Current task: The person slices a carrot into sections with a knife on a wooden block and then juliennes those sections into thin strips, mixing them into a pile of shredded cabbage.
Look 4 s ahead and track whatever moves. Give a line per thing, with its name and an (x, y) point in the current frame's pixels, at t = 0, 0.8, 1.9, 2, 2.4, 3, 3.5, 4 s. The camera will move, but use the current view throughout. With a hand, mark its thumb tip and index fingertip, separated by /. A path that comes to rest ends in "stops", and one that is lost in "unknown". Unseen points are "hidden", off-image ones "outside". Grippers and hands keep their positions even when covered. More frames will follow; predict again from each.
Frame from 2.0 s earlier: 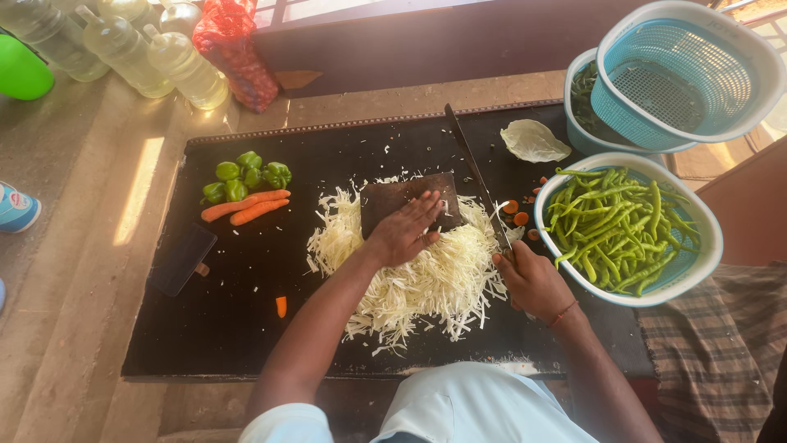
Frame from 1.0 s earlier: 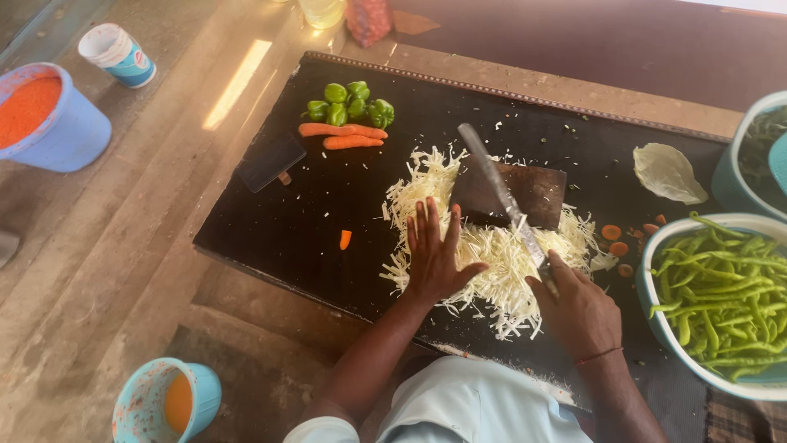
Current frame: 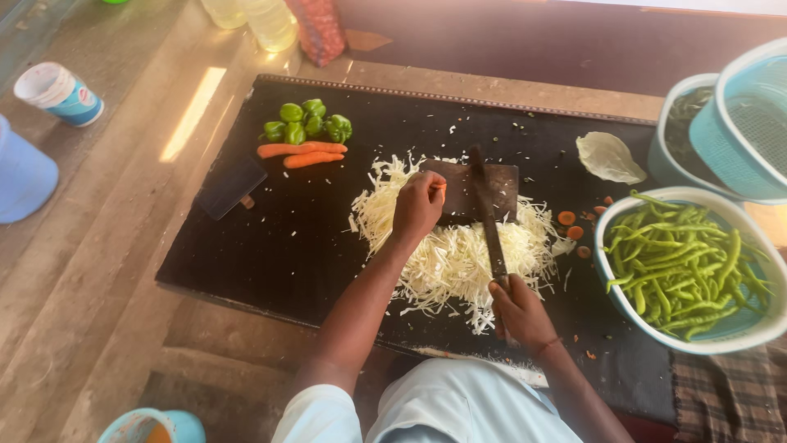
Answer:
long kitchen knife: (489, 228) (464, 211) (458, 194) (460, 201) (460, 211) (508, 227) (525, 252) (567, 278)
small carrot piece: (440, 187) (451, 205) (458, 183) (452, 203) (455, 198) (467, 231) (468, 247) (468, 247)
left hand: (438, 188)/(441, 182) (449, 198)/(446, 205) (447, 196)/(447, 197) (445, 193)/(448, 194) (447, 198)/(446, 199) (449, 225)/(468, 225) (443, 228)/(445, 214) (464, 233)/(463, 217)
right hand: (491, 283)/(494, 295) (473, 272)/(487, 279) (460, 242)/(468, 253) (469, 254)/(477, 265) (470, 261)/(484, 266) (497, 274)/(497, 289) (498, 317)/(511, 328) (537, 347)/(547, 354)

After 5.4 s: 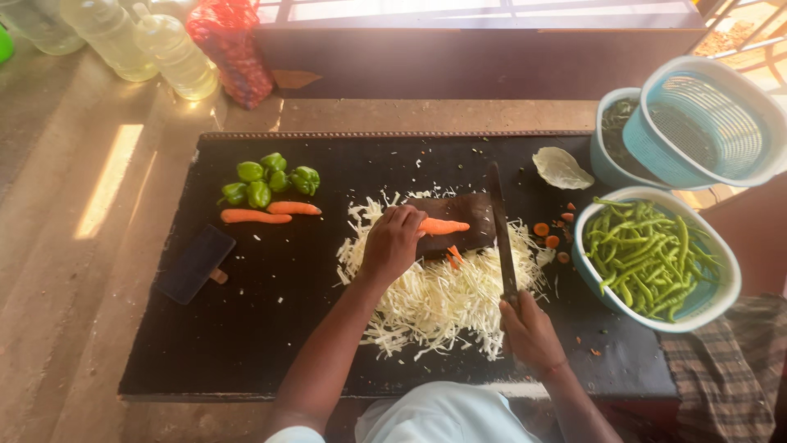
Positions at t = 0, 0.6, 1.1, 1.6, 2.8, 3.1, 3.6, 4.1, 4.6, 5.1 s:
long kitchen knife: (503, 240) (478, 237) (526, 214) (472, 235) (487, 226) (464, 227) (458, 221) (463, 219) (506, 220) (509, 192)
whole carrot: (437, 226) (435, 223) (454, 206) (433, 231) (449, 226) (450, 229) (449, 225) (434, 224) (431, 233) (406, 165)
thick carrot section: hidden hidden hidden hidden hidden hidden hidden (484, 194) (431, 192) (370, 138)
left hand: (420, 230)/(419, 217) (459, 227)/(466, 217) (459, 206)/(456, 176) (424, 238)/(430, 219) (441, 238)/(445, 218) (438, 233)/(450, 214) (435, 231)/(449, 212) (433, 234)/(433, 216) (427, 242)/(425, 229) (406, 148)/(397, 144)
right hand: (503, 303)/(509, 314) (482, 292)/(495, 296) (519, 275)/(529, 285) (479, 299)/(493, 303) (489, 281)/(501, 284) (476, 291)/(489, 294) (464, 276)/(476, 280) (478, 270)/(489, 272) (526, 240)/(537, 236) (537, 248)/(544, 248)

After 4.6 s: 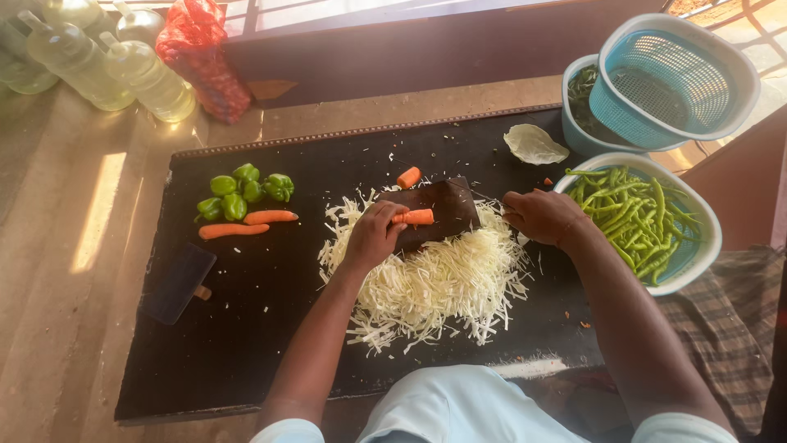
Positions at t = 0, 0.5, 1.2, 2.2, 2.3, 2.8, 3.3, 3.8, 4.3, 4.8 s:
long kitchen knife: (482, 197) (482, 168) (507, 167) (448, 206) (443, 203) (427, 210) (425, 201) (487, 189) (476, 192) (429, 215)
whole carrot: (413, 218) (385, 150) (353, 132) (404, 204) (420, 210) (427, 212) (418, 211) (405, 202) (390, 194) (375, 184)
thick carrot section: (408, 177) (345, 129) (330, 127) (315, 220) stops
short carrot section: hidden hidden hidden hidden hidden hidden (437, 196) (468, 196) (332, 251) (313, 261)
left hand: (404, 227)/(402, 214) (382, 135)/(373, 132) (345, 127)/(343, 135) (400, 212)/(391, 206) (417, 215)/(409, 205) (416, 215)/(419, 207) (416, 218)/(411, 203) (464, 206)/(458, 189) (318, 256)/(322, 243) (374, 187)/(369, 170)
right hand: (503, 216)/(514, 211) (514, 223)/(523, 222) (511, 201)/(516, 196) (463, 268)/(470, 272) (459, 264)/(469, 267) (439, 266)/(453, 268) (439, 243)/(451, 247) (480, 249)/(485, 261) (478, 265)/(488, 275) (448, 264)/(462, 267)

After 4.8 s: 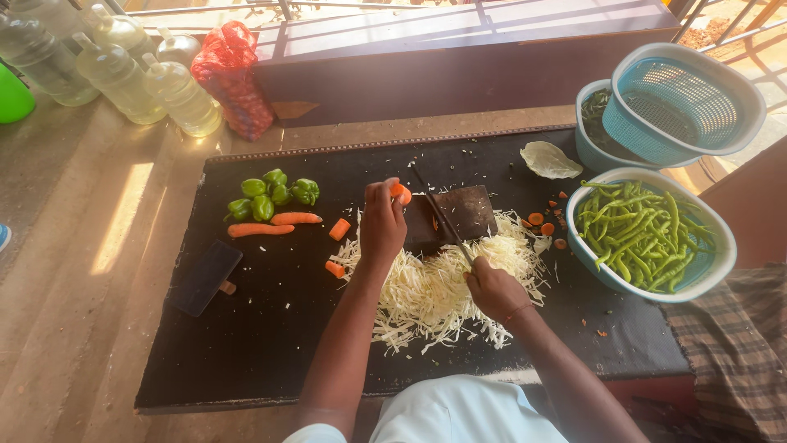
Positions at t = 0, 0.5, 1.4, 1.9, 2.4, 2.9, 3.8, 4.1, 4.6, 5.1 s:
long kitchen knife: (448, 226) (508, 216) (463, 233) (462, 227) (455, 220) (456, 212) (453, 212) (449, 209) (435, 201) (444, 206)
whole carrot: (400, 193) (418, 186) (446, 219) (450, 221) (449, 221) (453, 218) (461, 218) stops
left hand: (399, 196)/(395, 181) (420, 183)/(413, 175) (443, 224)/(439, 213) (444, 220)/(443, 218) (444, 225)/(439, 218) (442, 225)/(440, 220) (437, 225)/(440, 220) stops
right hand: (465, 273)/(479, 277) (498, 268)/(502, 281) (471, 285)/(483, 290) (473, 280)/(487, 284) (470, 263)/(482, 271) (468, 248)/(476, 260) (466, 258)/(479, 262) (459, 244)/(467, 257) (453, 251)/(461, 260) (459, 252)/(468, 254)

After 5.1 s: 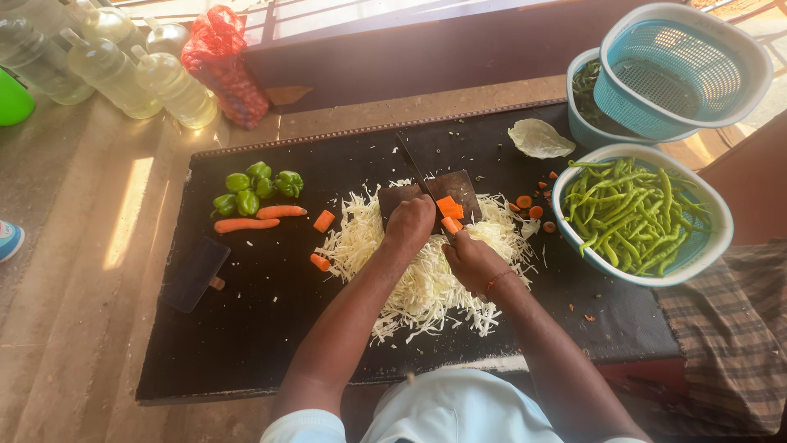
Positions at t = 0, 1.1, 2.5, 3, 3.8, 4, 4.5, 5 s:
long kitchen knife: (429, 197) (450, 132) (446, 127) (430, 176) (448, 184) (450, 193) (431, 209) (416, 214)
whole carrot: (449, 212) (443, 214) (442, 199) (424, 212) (426, 204) (439, 208) (413, 214) (410, 219)
left hand: (423, 213)/(422, 210) (412, 207)/(411, 214) (436, 199)/(426, 197) (417, 225)/(414, 215) (413, 208)/(419, 200) (428, 212)/(434, 206) (415, 211)/(407, 197) (409, 208)/(408, 216)
right hand: (445, 244)/(455, 245) (454, 221)/(473, 203) (451, 206)/(467, 195) (440, 237)/(458, 245) (458, 258)/(462, 272) (462, 260)/(465, 272) (446, 268)/(456, 278) (429, 268)/(444, 268)

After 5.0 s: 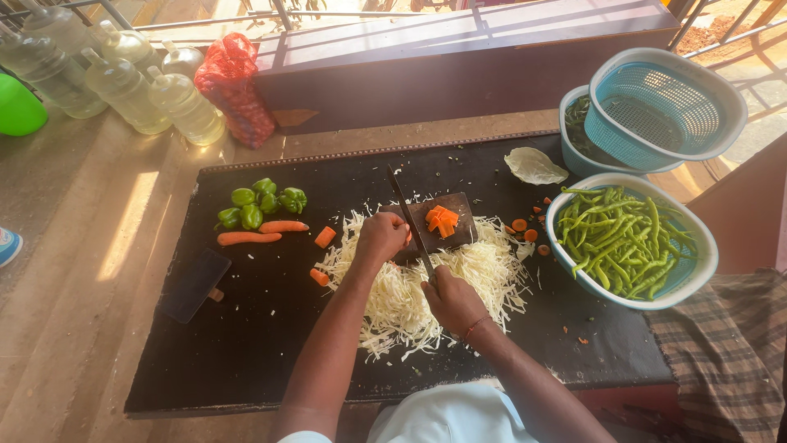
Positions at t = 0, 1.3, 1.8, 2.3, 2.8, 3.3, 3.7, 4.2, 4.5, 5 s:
long kitchen knife: (414, 231) (423, 225) (421, 225) (416, 221) (417, 219) (416, 219) (414, 219) (410, 220) (425, 204) (483, 198)
whole carrot: (408, 236) (416, 239) (417, 235) (416, 238) (418, 233) (416, 233) (418, 233) (420, 233) stops
left hand: (408, 225)/(407, 233) (416, 226)/(413, 229) (415, 226)/(412, 227) (416, 225)/(411, 228) (413, 225)/(410, 226) (411, 224)/(410, 227) (411, 224)/(409, 227) (411, 226)/(409, 229) (405, 220)/(403, 222) (394, 255)/(396, 248)
right hand: (424, 284)/(439, 284) (435, 279)/(446, 285) (433, 277)/(445, 281) (429, 273)/(440, 278) (431, 264)/(443, 271) (430, 266)/(443, 274) (428, 266)/(440, 275) (424, 265)/(434, 270) (430, 249)/(436, 261) (485, 273)/(481, 280)

